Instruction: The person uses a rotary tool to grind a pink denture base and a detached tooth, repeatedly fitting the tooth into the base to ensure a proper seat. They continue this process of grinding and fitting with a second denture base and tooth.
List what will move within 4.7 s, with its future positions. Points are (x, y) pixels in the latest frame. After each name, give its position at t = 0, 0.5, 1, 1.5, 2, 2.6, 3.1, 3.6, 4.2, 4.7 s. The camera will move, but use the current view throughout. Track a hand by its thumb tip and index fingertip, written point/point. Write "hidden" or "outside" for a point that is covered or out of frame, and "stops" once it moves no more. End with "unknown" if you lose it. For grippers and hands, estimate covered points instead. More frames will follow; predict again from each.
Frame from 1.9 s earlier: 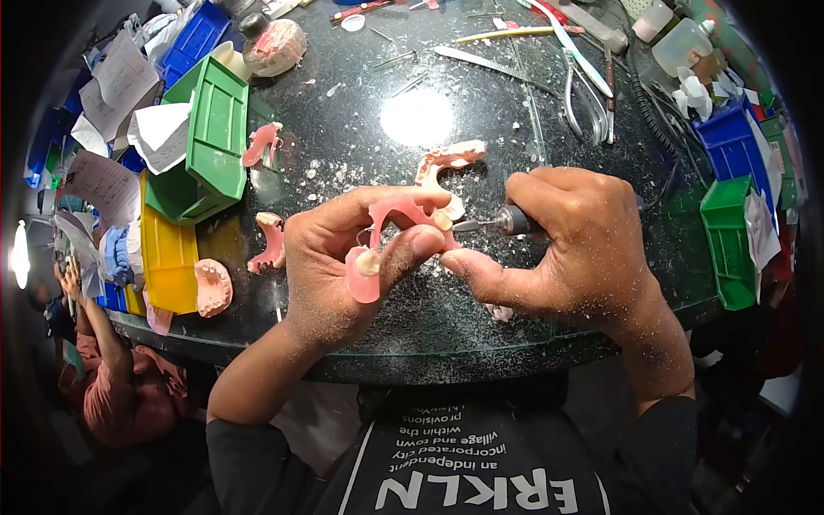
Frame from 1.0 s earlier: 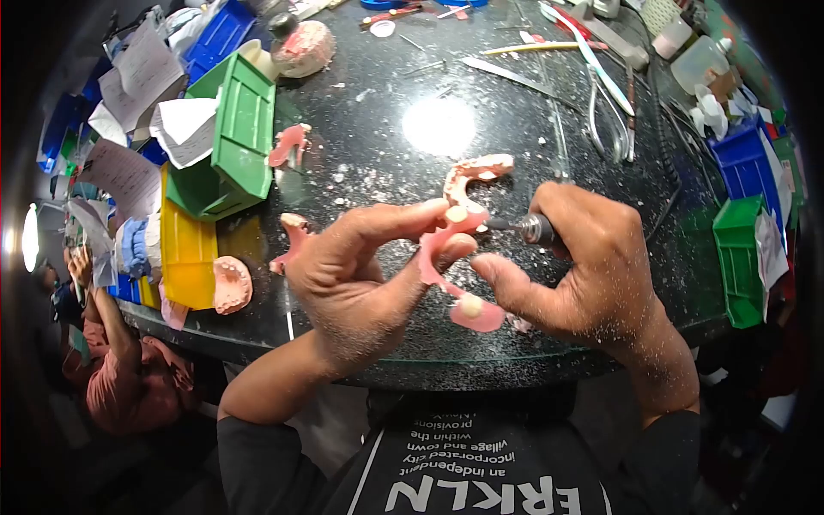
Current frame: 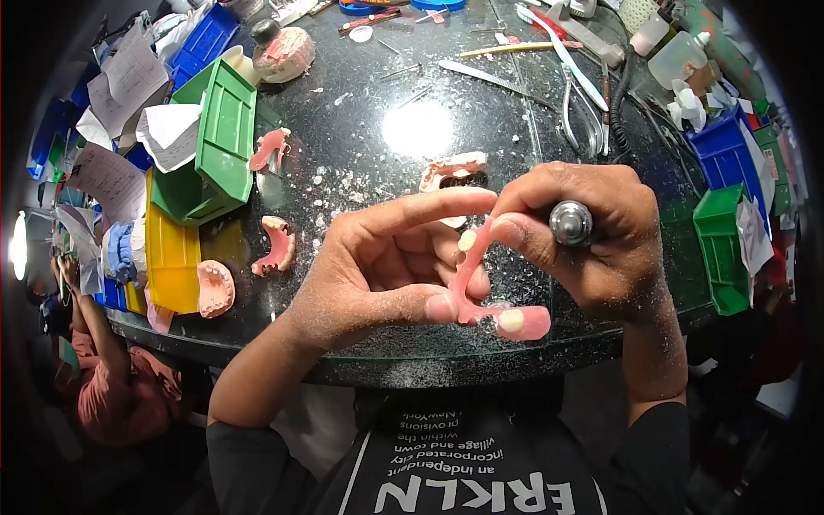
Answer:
pink partial denture: (460, 291) (442, 235) (441, 239) (443, 242) (445, 241) (444, 242) (449, 228) (442, 222) (446, 239) (444, 241)
rotary grinding handpiece: (572, 223) (558, 175) (510, 205) (510, 211) (512, 210) (507, 220) (532, 207) (509, 204) (510, 213) (509, 214)
left hand: (460, 310)/(478, 190) (438, 269)/(445, 157) (451, 273)/(433, 165) (458, 277)/(438, 166) (455, 276)/(438, 165) (458, 275)/(439, 168) (459, 252)/(452, 159) (450, 255)/(445, 158) (459, 261)/(452, 162) (449, 272)/(439, 171)
right hand: (502, 245)/(507, 219) (497, 261)/(520, 149) (447, 287)/(514, 220) (450, 289)/(522, 222) (451, 287)/(521, 221) (455, 286)/(525, 232) (482, 257)/(520, 190) (446, 279)/(515, 207) (454, 282)/(523, 225) (457, 281)/(524, 226)

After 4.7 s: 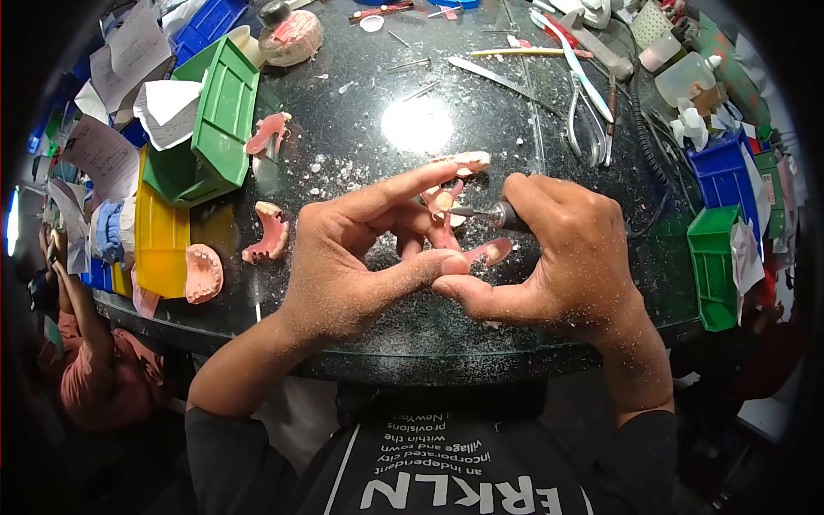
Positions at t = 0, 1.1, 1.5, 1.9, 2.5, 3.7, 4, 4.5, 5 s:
rotary grinding handpiece: (512, 216) (508, 227) (506, 228) (504, 231) (502, 244) (514, 219) (516, 214) (512, 219) (521, 210)
left hand: (449, 271)/(445, 168) (458, 269)/(464, 169) (457, 272)/(461, 173) (450, 278)/(454, 180) (451, 267)/(460, 171) (462, 266)/(468, 155) (455, 268)/(450, 165) stops
right hand: (456, 280)/(526, 230) (452, 283)/(525, 241) (454, 284)/(522, 243) (453, 286)/(516, 246) (450, 286)/(519, 248) (445, 285)/(527, 236) (449, 283)/(531, 235) (452, 281)/(528, 237) (451, 277)/(534, 229)

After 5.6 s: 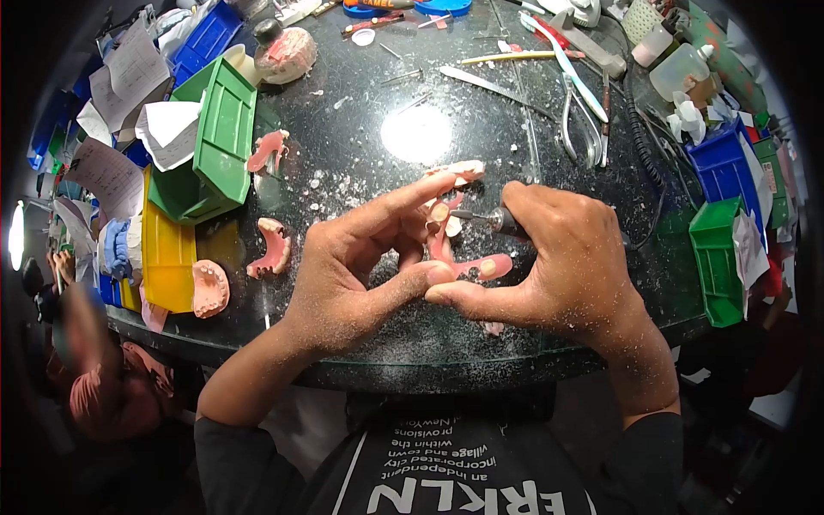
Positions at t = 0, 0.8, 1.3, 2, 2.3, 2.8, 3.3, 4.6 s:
pink partial denture: (439, 247) (442, 250) (441, 253) (426, 227) (428, 223) (425, 230) (425, 231) (432, 237)
rotary grinding handpiece: (510, 221) (509, 227) (503, 245) (518, 278) (507, 286) (500, 292) (488, 225) (488, 227)
left hand: (451, 275)/(439, 176) (452, 277)/(452, 170) (452, 278)/(454, 170) (436, 250)/(431, 148) (445, 261)/(418, 153) (441, 261)/(422, 163) (434, 257)/(420, 175) (434, 264)/(432, 190)
right hand: (449, 291)/(529, 241) (447, 290)/(525, 244) (448, 295)/(521, 253) (477, 278)/(472, 236) (482, 266)/(466, 227) (479, 270)/(464, 240) (439, 299)/(487, 223) (437, 288)/(508, 240)

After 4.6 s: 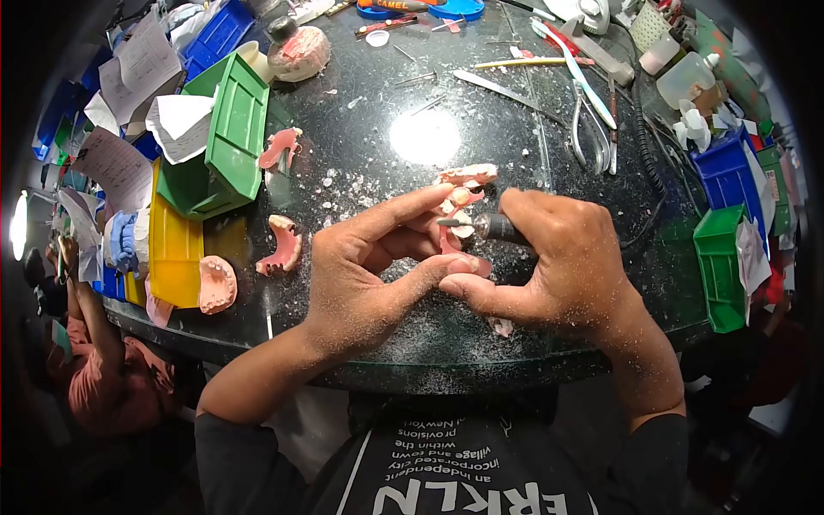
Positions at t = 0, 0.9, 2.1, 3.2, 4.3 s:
rotary grinding handpiece: (502, 228) (503, 241) (508, 237) (500, 246) (554, 208)
left hand: (450, 264)/(449, 191) (456, 266)/(460, 187) (456, 263)/(464, 183) (453, 262)/(458, 192) (469, 274)/(478, 195)
right hand: (452, 287)/(521, 242) (461, 289)/(518, 246) (460, 283)/(530, 242) (463, 287)/(523, 247) (497, 242)/(516, 200)

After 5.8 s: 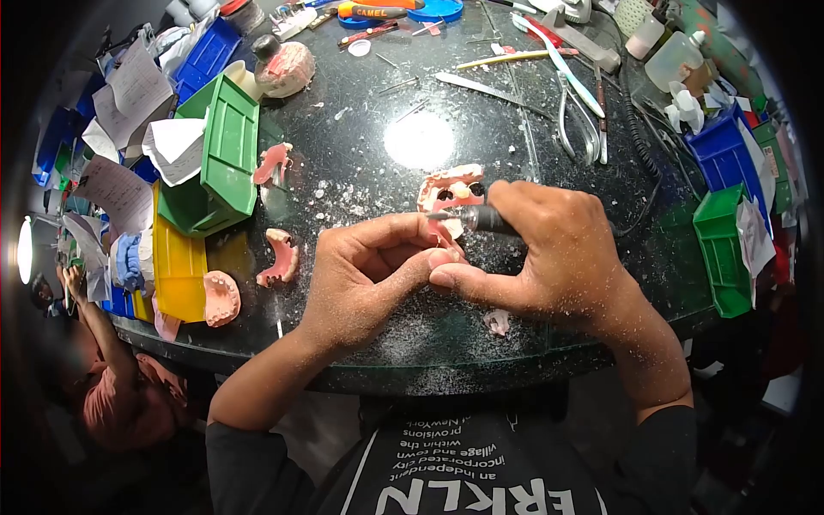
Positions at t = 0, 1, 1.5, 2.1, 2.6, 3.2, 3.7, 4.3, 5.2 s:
pink partial denture: (439, 224) (433, 212) (431, 211) (431, 213) (428, 212) (428, 211) (426, 210) (429, 211) (426, 200)
rotary grinding handpiece: (493, 219) (491, 233) (490, 228) (486, 230) (489, 218) (488, 226) (495, 216) (488, 234) (546, 188)
left hand: (440, 259)/(450, 233) (437, 253)/(445, 225) (434, 255)/(443, 226) (432, 251)/(437, 228) (435, 254)/(437, 230) (432, 252)/(438, 229) (431, 252)/(442, 225) (438, 254)/(440, 195) (412, 219)/(440, 188)
right hand: (448, 279)/(506, 234) (448, 283)/(486, 221) (437, 289)/(499, 234) (445, 280)/(504, 238) (444, 278)/(503, 233) (443, 280)/(487, 220) (438, 277)/(480, 217) (440, 283)/(494, 231) (485, 221)/(507, 176)

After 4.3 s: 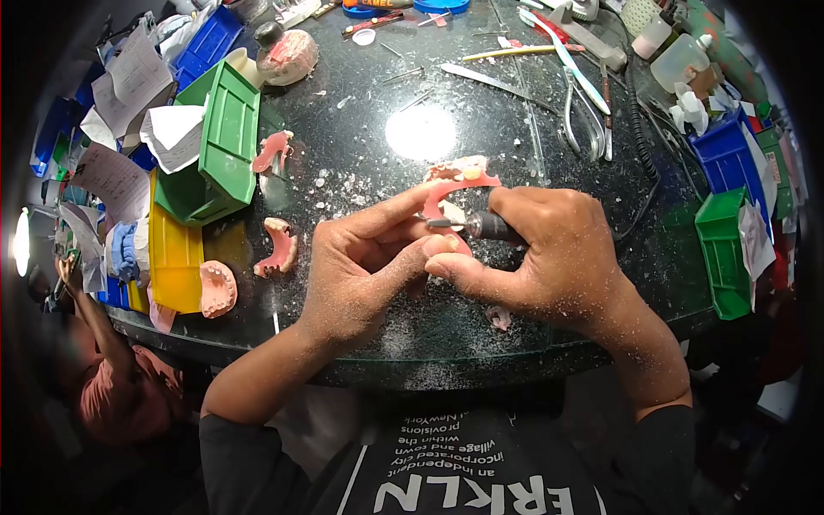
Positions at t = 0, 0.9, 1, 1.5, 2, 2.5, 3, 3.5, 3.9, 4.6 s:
pink partial denture: (434, 201) (431, 190) (434, 196) (443, 194) (445, 206) (438, 183) (450, 204) (454, 208) (449, 214) (446, 216)
rotary grinding handpiece: (493, 227) (555, 181) (547, 209) (561, 260) (508, 307) (535, 184) (507, 203) (509, 220) (501, 211) (503, 212)
left hand: (443, 245)/(446, 185) (417, 208)/(445, 178) (401, 206)/(444, 186) (403, 232)/(394, 141) (458, 286)/(391, 136) (440, 256)/(393, 119) (452, 267)/(420, 133) (455, 269)/(417, 130) (450, 265)/(400, 121) (443, 263)/(409, 127)
right hand: (444, 275)/(499, 224) (492, 213)/(515, 168) (494, 222)/(492, 173) (492, 220)/(492, 196) (468, 267)/(465, 222) (484, 214)/(504, 157) (457, 284)/(531, 215) (453, 288)/(530, 230) (456, 284)/(519, 232) (461, 278)/(501, 209)

